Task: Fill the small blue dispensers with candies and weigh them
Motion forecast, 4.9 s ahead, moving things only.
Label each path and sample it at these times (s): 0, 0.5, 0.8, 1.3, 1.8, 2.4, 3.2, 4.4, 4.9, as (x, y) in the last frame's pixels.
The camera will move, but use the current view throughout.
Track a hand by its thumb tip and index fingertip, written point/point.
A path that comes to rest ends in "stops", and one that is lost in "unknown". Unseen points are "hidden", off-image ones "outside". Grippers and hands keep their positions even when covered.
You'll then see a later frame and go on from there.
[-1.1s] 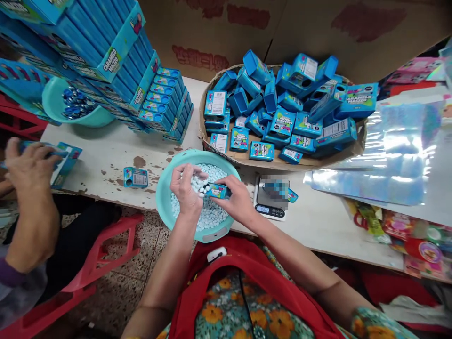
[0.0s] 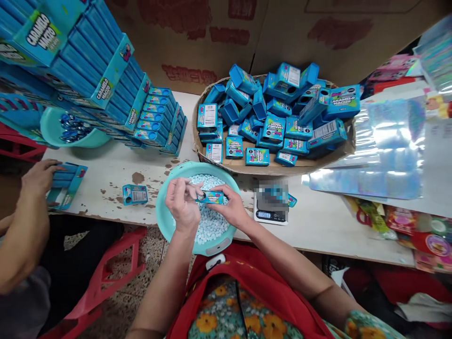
blue candy dispenser: (212, 198) (215, 198) (216, 198) (241, 203) (223, 208) (220, 205) (335, 215) (281, 192) (281, 192)
blue candy dispenser: (280, 197) (280, 197) (280, 197) (280, 197) (280, 197) (280, 197) (284, 194) (224, 203) (226, 199)
left hand: (185, 179)/(191, 182) (198, 191)/(204, 193) (198, 195)/(205, 193) (220, 205)/(219, 204) (196, 191)/(200, 200) (204, 183)/(210, 194) (280, 196)/(286, 185) (200, 194)/(206, 193) (213, 195)/(217, 190)
right hand: (208, 204)/(211, 192) (214, 205)/(216, 194) (216, 206)/(218, 195) (246, 216)/(245, 199) (230, 216)/(229, 205) (224, 214)/(224, 201) (342, 219)/(348, 211) (226, 214)/(229, 202) (226, 210)/(230, 197)

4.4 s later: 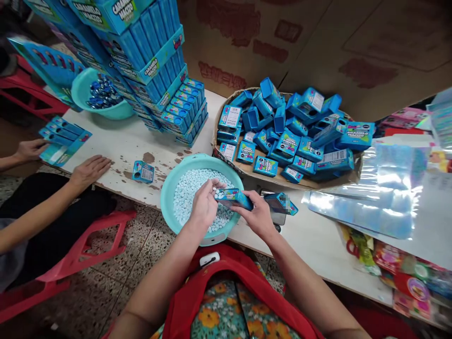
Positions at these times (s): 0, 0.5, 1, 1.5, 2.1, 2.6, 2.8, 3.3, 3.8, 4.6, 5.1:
blue candy dispenser: (232, 197) (235, 193) (224, 187) (165, 158) stops
blue candy dispenser: (287, 144) (287, 144) (287, 144) (287, 142) (301, 149) (238, 197) (224, 199) (219, 195) (217, 192) (235, 196) (232, 195)
left hand: (214, 181)/(218, 182) (228, 183)/(232, 181) (224, 195)/(224, 174) (169, 159)/(159, 153) (218, 189)/(210, 186) (209, 178)/(206, 180) (206, 175)/(204, 177) (201, 167)/(202, 174) (200, 166)/(203, 175) (214, 178)/(211, 175) (207, 187)/(205, 190)
right hand: (232, 207)/(236, 196) (233, 202)/(239, 192) (226, 196)/(230, 186) (280, 161)/(278, 139) (304, 154)/(318, 140) (236, 204)/(239, 193) (219, 205)/(221, 193) (213, 200)/(215, 189) (213, 198)/(215, 187) (236, 204)/(239, 190) (230, 202)/(234, 191)

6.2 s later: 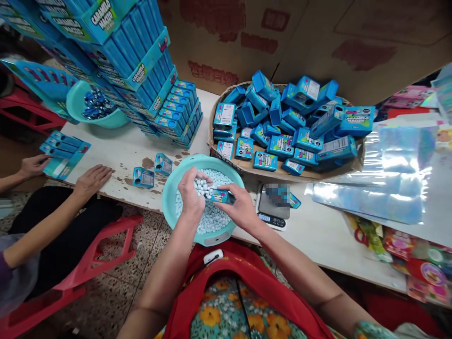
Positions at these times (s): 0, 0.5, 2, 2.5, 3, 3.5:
blue candy dispenser: (285, 197) (285, 197) (285, 197) (291, 193) (266, 191) (263, 208)
blue candy dispenser: (220, 196) (216, 197) (249, 207) (329, 213) (289, 194) (285, 194)
left hand: (195, 166)/(198, 176) (194, 166)/(200, 175) (223, 188)/(219, 183) (285, 190)/(291, 190) (263, 196)/(262, 196) (243, 190)/(245, 183)
right hand: (215, 200)/(217, 188) (211, 201)/(213, 189) (260, 218)/(261, 203) (335, 221)/(343, 212) (295, 199)/(298, 191) (263, 217)/(270, 206)

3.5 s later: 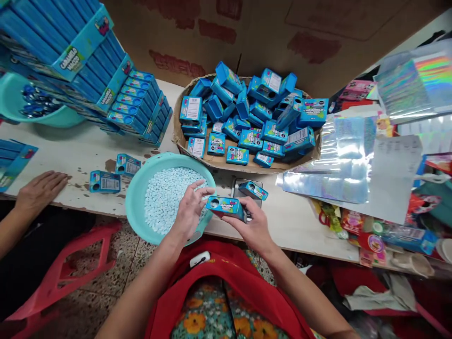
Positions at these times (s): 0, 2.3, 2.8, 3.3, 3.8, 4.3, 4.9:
blue candy dispenser: (225, 206) (109, 155) stops
blue candy dispenser: (253, 191) (253, 191) (253, 191) (257, 189) (258, 188) (202, 196) (128, 173)
left hand: (198, 191)/(206, 182) (113, 154)/(107, 149) (210, 195)/(212, 188) (260, 188)/(261, 180) (193, 199)/(192, 199) (180, 196)/(188, 187) unknown
right hand: (223, 216)/(230, 204) (274, 145)/(287, 136) (283, 142)/(309, 130) (292, 164)/(302, 155) (258, 193)/(263, 184) (192, 204)/(194, 191) (236, 142)/(243, 134)

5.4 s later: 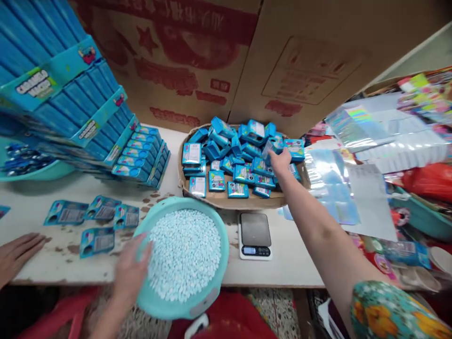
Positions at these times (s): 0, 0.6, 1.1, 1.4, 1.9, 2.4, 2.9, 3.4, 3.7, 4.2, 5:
blue candy dispenser: (257, 182) (226, 235) (203, 249) (200, 248) (194, 249) (197, 247) (198, 243) (219, 248) (217, 242) (196, 253) (197, 247)
left hand: (144, 243)/(141, 232) (191, 228)/(190, 235) unknown

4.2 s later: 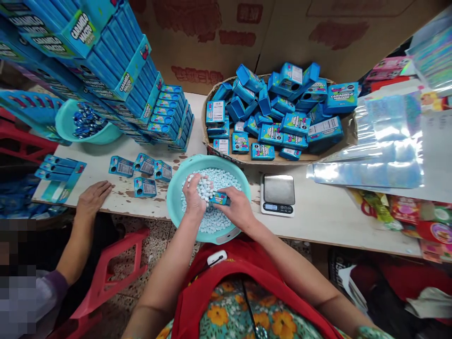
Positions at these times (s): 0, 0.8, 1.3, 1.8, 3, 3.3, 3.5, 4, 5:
blue candy dispenser: (219, 199) (220, 194) (220, 196) (219, 192) (278, 185) (284, 182) stops
blue candy dispenser: (215, 111) (215, 111) (215, 111) (215, 111) (218, 112) (233, 149) (247, 186) (246, 198) (223, 195)
left hand: (199, 174)/(199, 177) (201, 163)/(203, 173) (204, 161)/(207, 173) (192, 159)/(197, 175) (224, 121)/(231, 100) unknown
right hand: (215, 203)/(217, 192) (217, 198)/(219, 187) (218, 196)/(220, 185) (223, 197)/(227, 185) (291, 183)/(295, 176) (296, 188)/(317, 174) (248, 199)/(267, 172) (252, 194)/(251, 189) (218, 202)/(220, 190)

